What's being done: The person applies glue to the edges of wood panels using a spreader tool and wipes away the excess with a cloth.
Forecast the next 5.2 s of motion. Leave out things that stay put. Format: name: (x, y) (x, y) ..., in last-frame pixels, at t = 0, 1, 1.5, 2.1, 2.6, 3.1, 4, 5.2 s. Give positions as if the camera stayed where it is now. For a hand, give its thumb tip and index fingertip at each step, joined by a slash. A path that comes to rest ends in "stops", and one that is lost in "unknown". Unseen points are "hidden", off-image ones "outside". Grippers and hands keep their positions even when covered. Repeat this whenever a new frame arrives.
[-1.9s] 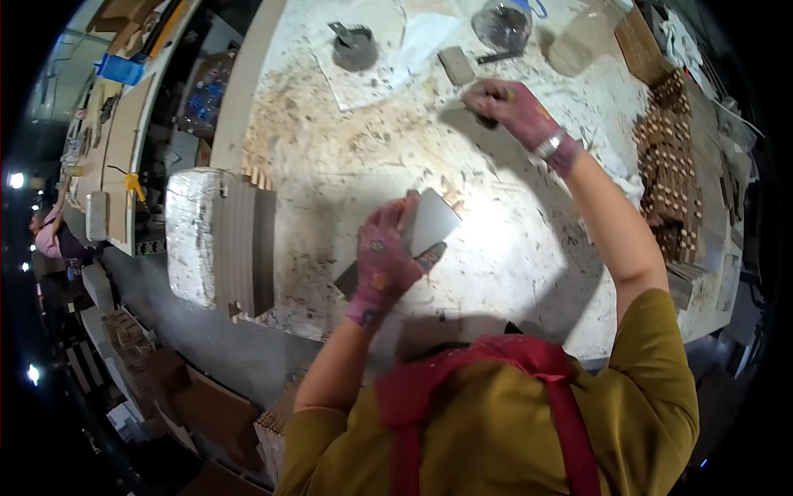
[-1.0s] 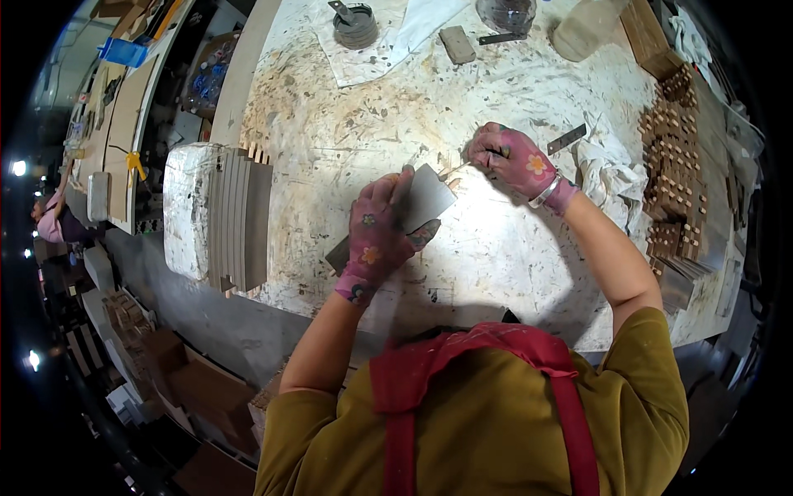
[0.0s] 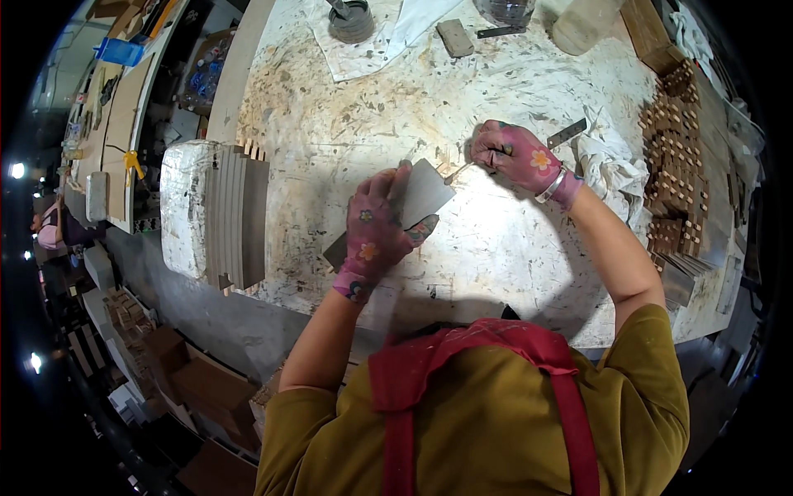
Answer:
grey wood panel with dowels: (389, 216) (389, 214) (390, 215) (389, 215) (390, 215) (391, 216) (395, 215) (412, 263)
white wiping cloth: (612, 167) (612, 167) (612, 167) (612, 167) (612, 167) (612, 167) (612, 167) (528, 305)
thin glue spreader stick: (462, 170) (466, 175) (464, 170) (465, 174) (456, 159) (454, 159) (399, 34) hidden
left hand: (427, 219)/(406, 166) (425, 217)/(406, 164) (428, 218)/(407, 164) (425, 218)/(406, 164) (428, 218)/(406, 163) (428, 219)/(408, 165) (439, 218)/(414, 164) (450, 266)/(435, 216)
right hand: (477, 159)/(477, 158) (481, 163)/(484, 164) (481, 161)/(481, 161) (482, 163)/(483, 164) (471, 154)/(469, 152) (471, 151)/(471, 153) (409, 46)/(401, 32) (474, 263)/(455, 236)

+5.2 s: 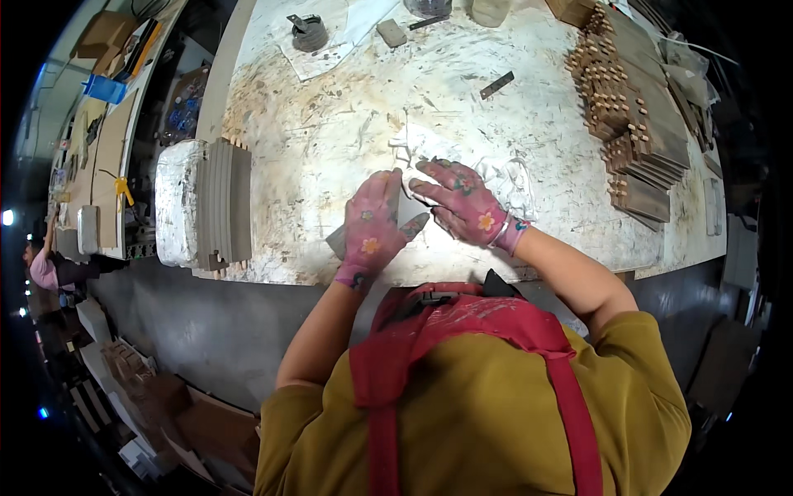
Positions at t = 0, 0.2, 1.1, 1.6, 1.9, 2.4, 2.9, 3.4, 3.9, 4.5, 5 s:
grey wood panel with dowels: (384, 221) (389, 210) (398, 213) (403, 213) (404, 214) (403, 212) (400, 221) (417, 252) (420, 257) (360, 213) (246, 189)
white wiping cloth: (477, 184) (498, 174) (498, 178) (536, 210) (544, 213) (546, 200) (560, 206) (563, 203) (560, 204) (556, 207) (591, 223)
left hand: (419, 219)/(396, 174) (420, 216)/(398, 173) (427, 220)/(413, 178) (430, 225)/(415, 179) (425, 221)/(412, 176) (419, 223)/(396, 175) (367, 250)/(353, 217) (370, 282)/(382, 250) (405, 289)/(410, 237) (350, 236)/(338, 229) (245, 201)/(217, 173)
right hand: (440, 210)/(416, 184) (470, 189)/(453, 170) (472, 181)/(455, 164) (495, 214)/(481, 202) (488, 220)/(477, 207) (531, 195)/(517, 178) (540, 194)/(528, 169) (538, 195)/(527, 169) (542, 193)/(529, 167) (560, 212)/(555, 181) (523, 215)/(534, 188)

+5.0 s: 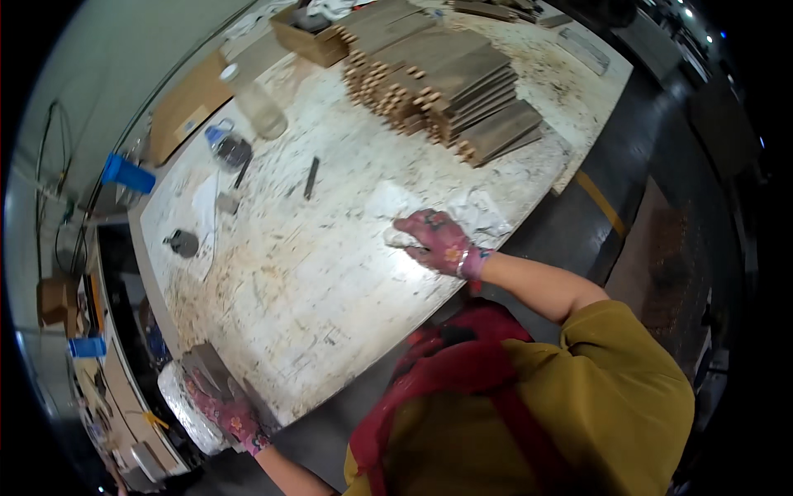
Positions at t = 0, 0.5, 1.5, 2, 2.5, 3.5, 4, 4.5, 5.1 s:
grey wood panel with dowels: (502, 130) (502, 130) (482, 207) (458, 225) (453, 228) (395, 237) (397, 243) (346, 260) (300, 276)
white wiping cloth: (440, 218) (557, 138) (497, 204) (469, 239) (479, 227) (429, 221) (388, 263) (433, 193) (441, 223)
left hand: (226, 382)/(196, 375) (475, 182)/(450, 144) (469, 237)/(432, 178) (429, 265)/(406, 223) (431, 264)/(404, 218) (380, 271)/(350, 240) (366, 272)/(333, 239) (301, 284)/(292, 264) (272, 302)/(256, 293)
right hand: (408, 250)/(398, 224) (576, 117)/(574, 109) (487, 212)/(478, 187) (457, 244)/(445, 229) (467, 229)/(451, 217) (402, 220)/(397, 201) (377, 271)/(357, 247) (424, 177)/(418, 157) (224, 219)/(222, 215)

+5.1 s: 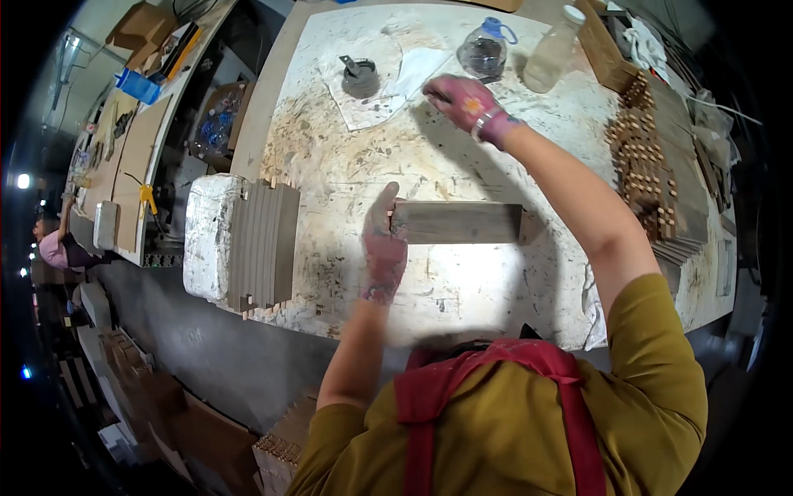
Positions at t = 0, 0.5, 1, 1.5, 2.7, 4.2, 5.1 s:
grey wood panel with dowels: (457, 222) (456, 224) (461, 224) (461, 223) (462, 225) (505, 251) (477, 245)
white wiping cloth: (595, 310) (595, 310) (595, 310) (595, 310) (595, 310) (606, 280) (590, 227)
thin glue spreader stick: hidden hidden (398, 88) (474, 178) (455, 185) hidden hidden
left hand: (401, 213)/(389, 189) (399, 221)/(393, 197) (409, 223)/(402, 198) (400, 217)/(399, 192) (400, 222)/(396, 194) (460, 268)/(444, 209) (406, 254)/(393, 211)
right hand: (430, 100)/(428, 94) (397, 96)/(389, 88) (407, 91)/(403, 85) (491, 172)/(480, 171) (468, 174)/(461, 175) (607, 277)/(618, 257) (580, 240)/(587, 219)

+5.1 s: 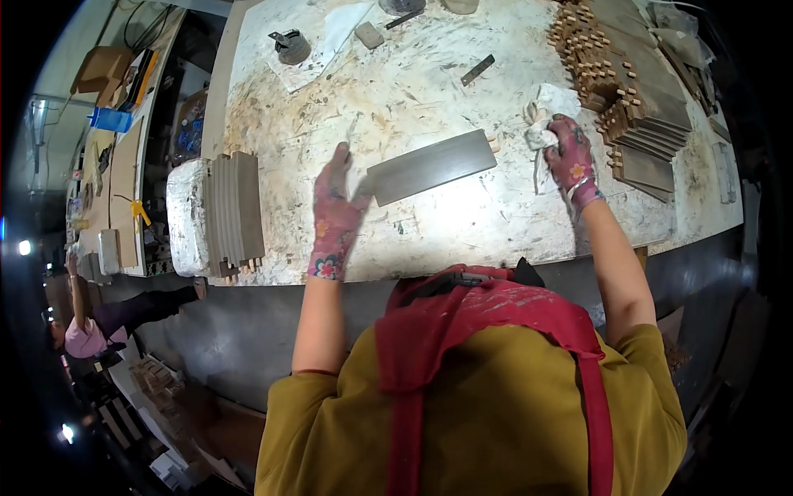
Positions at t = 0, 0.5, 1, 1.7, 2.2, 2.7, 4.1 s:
grey wood panel with dowels: (432, 166) (422, 170) (403, 190) (390, 191) (391, 190) (392, 188) (379, 137)
white wiping cloth: (549, 126) (541, 162) (484, 152) (472, 154) (443, 196) (457, 200) (467, 167)
left hand: (364, 188)/(342, 150) (403, 210)/(398, 170) (371, 198)/(410, 211) (354, 203)/(400, 210) (371, 212)/(399, 212) (371, 203)/(401, 205) (329, 70)/(333, 62)
right hand: (549, 148)/(550, 125) (534, 143)/(531, 123) (467, 138)/(448, 120) (458, 164)/(450, 139) (401, 189)/(412, 173) (398, 191)/(409, 180) (418, 145)/(410, 99)

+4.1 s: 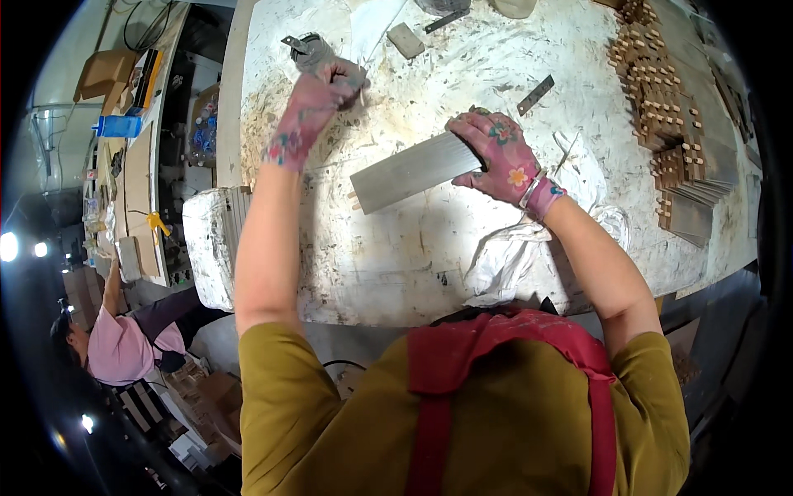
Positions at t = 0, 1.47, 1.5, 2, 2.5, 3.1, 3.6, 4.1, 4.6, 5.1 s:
grey wood panel with dowels: (418, 170) hidden hidden (410, 173) (413, 168) (464, 231) (438, 257) (439, 257) (396, 242) (278, 256)
white wiping cloth: (539, 248) (539, 248) (539, 248) (539, 248) (536, 229) (473, 231) (516, 254) (537, 247) (567, 275) (555, 273)
thin glue spreader stick: (362, 89) (390, 152) (390, 152) (313, 76) hidden hidden hidden hidden hidden hidden
left hand: (356, 87)/(359, 75) (386, 147)/(381, 138) (388, 147)/(383, 138) (323, 82)/(321, 78) (385, 194)/(365, 151) (434, 252)/(409, 209) (436, 251)/(406, 207) (438, 255)/(405, 210) (386, 248)/(358, 201) (294, 272)/(283, 240)

